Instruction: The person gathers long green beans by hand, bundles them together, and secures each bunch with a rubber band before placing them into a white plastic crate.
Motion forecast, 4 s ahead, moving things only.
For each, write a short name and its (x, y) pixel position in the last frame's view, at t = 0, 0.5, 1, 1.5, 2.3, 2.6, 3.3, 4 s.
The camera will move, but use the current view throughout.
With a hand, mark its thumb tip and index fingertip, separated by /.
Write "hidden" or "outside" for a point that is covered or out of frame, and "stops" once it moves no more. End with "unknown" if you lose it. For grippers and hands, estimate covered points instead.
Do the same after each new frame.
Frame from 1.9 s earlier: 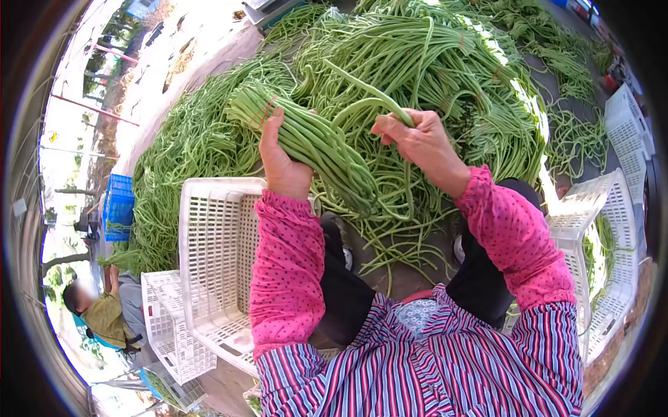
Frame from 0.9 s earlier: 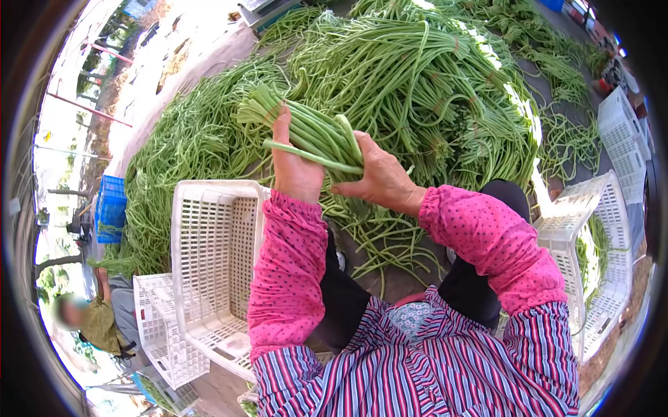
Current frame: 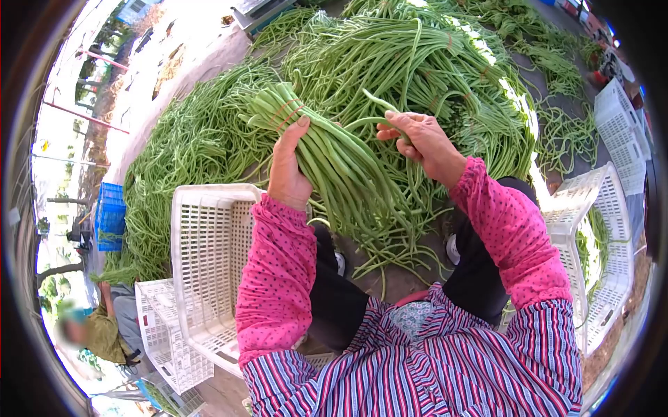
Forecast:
bundle of long green beans with red rubber band: (329, 154) (332, 159) (347, 168) (314, 159) (335, 169) (309, 159) (305, 161) (305, 164)
few loose long green beans: (395, 120) (428, 98) (390, 136) (434, 114) (395, 150) (437, 133) (407, 126) (342, 161)
left hand: (299, 120)/(315, 116) (290, 115)/(300, 115) (314, 116)/(321, 116) (249, 126)/(263, 123) (294, 120)/(298, 119) (240, 128)/(252, 126) (241, 131)/(250, 131) (284, 127)/(290, 124)
right hand: (389, 113)/(384, 126) (406, 100)/(408, 109) (372, 147)/(371, 147) (418, 115)/(414, 130) (379, 164)/(387, 175) (434, 135)/(424, 143) (391, 137)/(385, 144) (328, 175)/(328, 167)

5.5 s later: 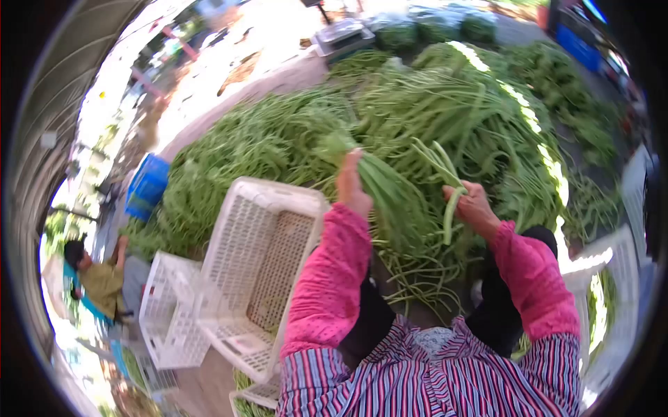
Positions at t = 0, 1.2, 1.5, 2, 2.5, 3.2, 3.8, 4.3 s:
bundle of long green beans with red rubber band: (384, 191) (419, 209) (428, 199) (404, 169) (422, 169) (420, 166) (424, 170) (416, 179)
left hand: (367, 180)/(360, 155) (391, 161)/(398, 157) (415, 174)/(397, 150) (385, 138)/(387, 131) (388, 139)/(397, 131) (401, 142)/(407, 139) (401, 143)/(411, 140) (394, 146)/(402, 146)
right hand: (445, 187)/(448, 196) (571, 210)/(574, 208) (446, 206)/(441, 148) (405, 208)/(414, 159) (426, 182)/(421, 165) (432, 180)/(437, 159) (445, 162)/(438, 164) (440, 160)/(446, 155)

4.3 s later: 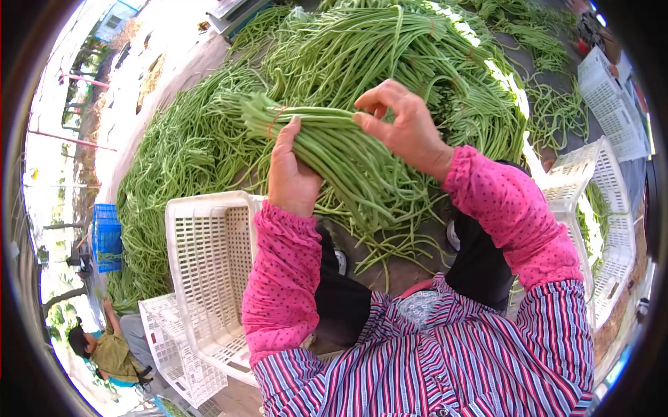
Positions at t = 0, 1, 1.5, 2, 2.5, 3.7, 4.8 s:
bundle of long green beans with red rubber band: (336, 149) (340, 170) (333, 145) (313, 134) (315, 138) (321, 142) (321, 137)
single pale long green bean: hidden hidden (354, 154) (384, 109) (372, 109) (360, 138) (347, 133)
left hand: (293, 119)/(305, 113) (301, 129)/(313, 126) (315, 147)/(301, 118) (267, 112)/(280, 104) (272, 132)/(278, 102) (290, 116)/(299, 109) (285, 129)/(286, 107)
right hand: (357, 119)/(365, 108) (354, 150)/(360, 145) (358, 158)/(360, 170) (358, 120)/(363, 128) (356, 116)/(352, 118) (340, 161)/(335, 153) (337, 175)/(338, 143)

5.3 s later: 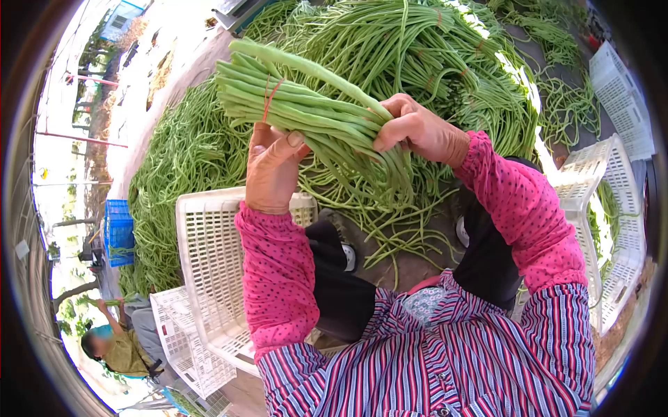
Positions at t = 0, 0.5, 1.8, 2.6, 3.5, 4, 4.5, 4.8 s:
bundle of long green beans with red rubber band: (334, 127) (329, 145) (310, 145) (316, 151) (306, 161) (305, 160) (321, 165) (295, 149)
single pale long green bean: (376, 108) (373, 95) (354, 136) (370, 117) (448, 89) (644, 152) hidden hidden
left hand: (295, 136)/(286, 97) (275, 122)/(294, 103) (271, 119)/(284, 116) (261, 125)/(284, 121) (247, 132)/(258, 126) (251, 145)/(257, 116) (293, 163)/(290, 105) (257, 139)/(285, 101)
right hand: (377, 145)/(366, 143) (370, 115)/(358, 120) (339, 156)/(349, 141) (343, 130)/(352, 130) (428, 61)/(418, 84) unknown

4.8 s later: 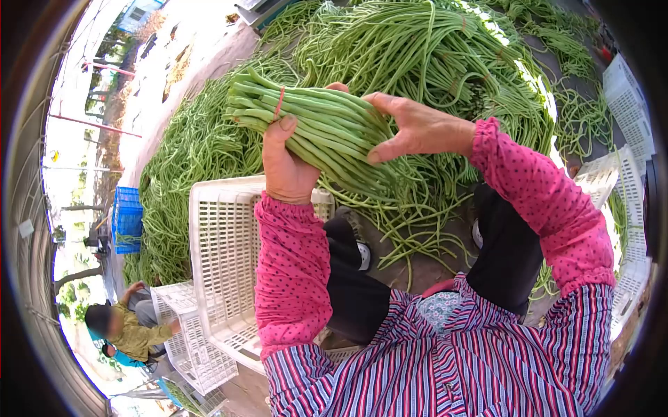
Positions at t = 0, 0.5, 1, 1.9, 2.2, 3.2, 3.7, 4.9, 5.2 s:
bundle of long green beans with red rubber band: (326, 130) (317, 134) (348, 129) (362, 99) (351, 99) (383, 81) (371, 93) (315, 96) (316, 96)
left hand: (290, 113)/(319, 81) (284, 105)/(289, 92) (327, 94)/(323, 71) (377, 123)/(378, 110) (369, 114)/(359, 105) (406, 128)/(397, 99) (413, 129)/(400, 95) (360, 102)/(347, 91) (360, 102)/(350, 95)
right hand: (369, 153)/(358, 106) (350, 158)/(343, 126) (339, 152)/(341, 116) (368, 85)/(346, 78) (351, 125)/(341, 90) (377, 80)/(354, 70) (362, 88)/(342, 61) (363, 139)/(360, 98) (374, 139)/(367, 107)

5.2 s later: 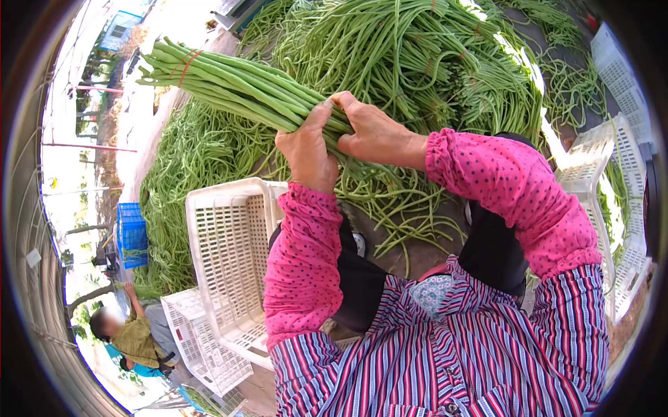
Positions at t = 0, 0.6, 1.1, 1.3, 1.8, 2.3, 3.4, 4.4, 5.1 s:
bundle of long green beans with red rubber band: (282, 102) (272, 118) (275, 153) (281, 160) (268, 180) (279, 161) (230, 152) (162, 321) (289, 245)
left hand: (323, 102)/(313, 96) (284, 113)/(293, 96) (240, 136)/(249, 121) (215, 153)/(226, 131) (194, 187)/(200, 161) (204, 165)/(215, 136) (244, 163)/(257, 132) (185, 328)/(179, 320) (286, 235)/(269, 236)
right hand: (342, 136)/(334, 105) (365, 154)/(357, 136) (369, 174)/(364, 153) (391, 160)/(387, 149) (421, 129)/(425, 125) (346, 155)/(349, 146) (377, 81)/(385, 99) (398, 125)/(410, 135) (387, 162)/(399, 163)

